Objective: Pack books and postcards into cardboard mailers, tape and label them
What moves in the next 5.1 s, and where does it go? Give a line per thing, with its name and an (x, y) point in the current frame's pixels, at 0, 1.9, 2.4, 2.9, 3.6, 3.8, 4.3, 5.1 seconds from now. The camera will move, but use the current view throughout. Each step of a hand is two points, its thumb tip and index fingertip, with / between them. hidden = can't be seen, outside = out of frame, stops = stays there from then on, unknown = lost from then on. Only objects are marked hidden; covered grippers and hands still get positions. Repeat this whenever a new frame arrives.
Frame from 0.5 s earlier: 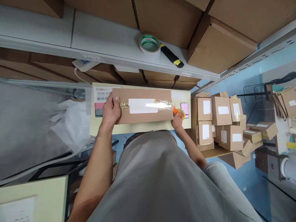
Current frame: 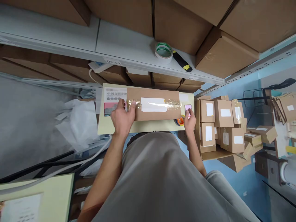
pink and white book in translucent wrap: (115, 101) (115, 101) (115, 101) (115, 101) (115, 101) (115, 101) (114, 102) (73, 91)
right hand: (184, 111)/(185, 109) (171, 107)/(169, 109) (179, 108)/(173, 108) (180, 106)/(175, 104) (151, 114)/(161, 106) (145, 115)/(154, 110) (136, 115)/(145, 111) (139, 106)/(141, 103)

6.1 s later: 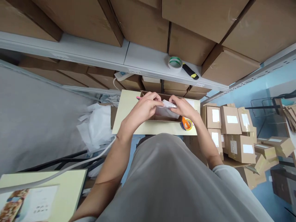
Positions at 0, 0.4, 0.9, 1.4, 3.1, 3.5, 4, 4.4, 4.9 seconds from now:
brown cardboard mailer box: (164, 109) (164, 109) (164, 109) (160, 107) (153, 110) (148, 112) (147, 112) (147, 112) (144, 113)
orange and blue tape dispenser: (186, 123) (186, 123) (186, 123) (186, 123) (186, 123) (186, 123) (184, 121) (182, 119) (151, 108)
pink and white book in translucent wrap: (165, 109) (162, 113) (161, 111) (159, 111) hidden hidden hidden hidden hidden
left hand: (155, 105)/(165, 107) (157, 110)/(166, 109) (153, 112)/(158, 110) (150, 118)/(148, 109) (135, 109)/(131, 106) (130, 112)/(126, 109) (130, 113)/(125, 106) (135, 116)/(139, 109) (134, 112)/(139, 109)
right hand: (170, 108)/(166, 103) (168, 111)/(166, 112) (169, 113)/(169, 108) (172, 118)/(174, 114) (170, 110)/(172, 109) (168, 112)/(170, 108) (181, 126)/(186, 124) (180, 123)/(183, 121) (156, 111)/(162, 114)

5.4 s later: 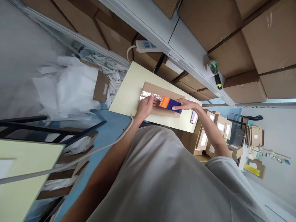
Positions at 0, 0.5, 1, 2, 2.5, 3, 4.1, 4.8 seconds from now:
orange and blue tape dispenser: (170, 104) (166, 102) (164, 101) (157, 101) (178, 105) hidden (186, 113) (186, 115)
left hand: (153, 93)/(157, 98) (160, 100)/(160, 100) (153, 96)/(152, 97) (142, 96)/(140, 93) (145, 96)/(145, 96) (145, 95)/(145, 96) (144, 97)/(144, 96) (152, 99)/(144, 96)
right hand: (172, 110)/(175, 109) (169, 108)/(173, 108) (167, 109)/(171, 110) (159, 107)/(169, 110) (175, 111)/(181, 111) unknown

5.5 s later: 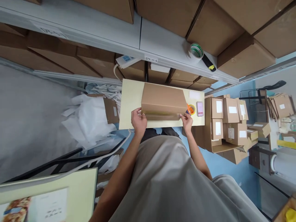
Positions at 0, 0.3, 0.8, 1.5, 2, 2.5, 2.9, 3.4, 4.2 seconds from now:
brown cardboard mailer box: (164, 101) (154, 100) (147, 98) stops
orange and blue tape dispenser: (190, 110) (190, 110) (187, 106) (184, 113) (182, 120) (183, 123) (183, 125) (182, 127) (183, 111)
right hand: (181, 113)/(181, 114) (171, 116)/(171, 117) (185, 111)/(188, 107) (184, 116)/(181, 118) (184, 124)/(182, 123) (186, 129)/(184, 125) (186, 130)/(185, 127) (184, 130)/(186, 128) (183, 115)/(185, 113)

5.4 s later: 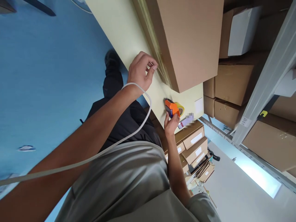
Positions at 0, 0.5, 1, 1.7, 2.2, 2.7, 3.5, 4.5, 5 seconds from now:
brown cardboard mailer box: (185, 40) (183, 36) (190, 42) (191, 44) (191, 45) (192, 46) (193, 51) (192, 48) (187, 52)
orange and blue tape dispenser: (173, 109) (175, 111) (178, 111) (171, 116) (172, 116) (160, 111) (192, 95) (205, 94) (175, 96)
left hand: (162, 66)/(156, 67) (159, 71)/(153, 71) (156, 80)/(152, 79) (164, 74)/(163, 74) unknown
right hand: (167, 112)/(170, 114) (169, 114)/(172, 116) (173, 115)/(177, 115) (166, 121)/(169, 121) (165, 119)/(168, 118) (157, 118)/(154, 114) (189, 98)/(185, 98) (195, 96)/(207, 100) (176, 102)/(173, 98)

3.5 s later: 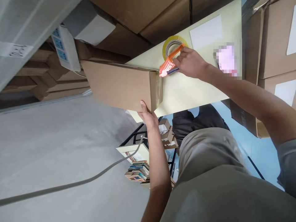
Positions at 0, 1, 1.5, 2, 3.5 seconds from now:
brown cardboard mailer box: (124, 86) (123, 87) (127, 94) (135, 96) (127, 102)
orange and blue tape dispenser: (172, 57) (162, 39) (171, 87) (168, 110) (176, 103)
left hand: (139, 99)/(134, 96) (138, 99)/(135, 95) (142, 117)/(134, 113) (124, 109)/(114, 107) (149, 91)/(152, 90)
right hand: (174, 66)/(179, 65) (171, 53)/(167, 41) (177, 87)/(175, 87) (175, 112)/(171, 111) (183, 104)/(178, 102)

